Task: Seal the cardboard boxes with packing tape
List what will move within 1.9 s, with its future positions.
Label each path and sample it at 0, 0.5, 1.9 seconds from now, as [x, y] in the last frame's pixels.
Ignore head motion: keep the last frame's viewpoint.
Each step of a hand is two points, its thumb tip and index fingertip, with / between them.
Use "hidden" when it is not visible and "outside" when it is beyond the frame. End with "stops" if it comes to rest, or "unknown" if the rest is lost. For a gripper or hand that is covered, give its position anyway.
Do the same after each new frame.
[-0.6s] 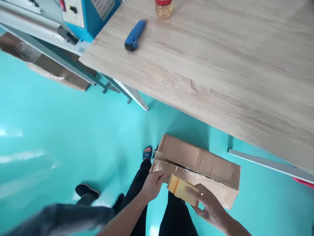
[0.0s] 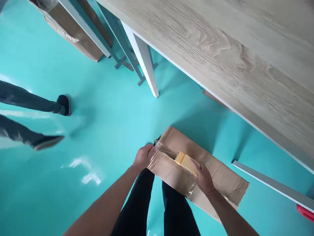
yellow packing tape dispenser: [187, 163] [178, 139] [138, 198]
left hand: [155, 148]/[153, 155] [184, 121]/[182, 120] [161, 146]/[169, 135]
right hand: [195, 170]/[190, 159] [173, 143]/[182, 135] [130, 209]/[140, 199]

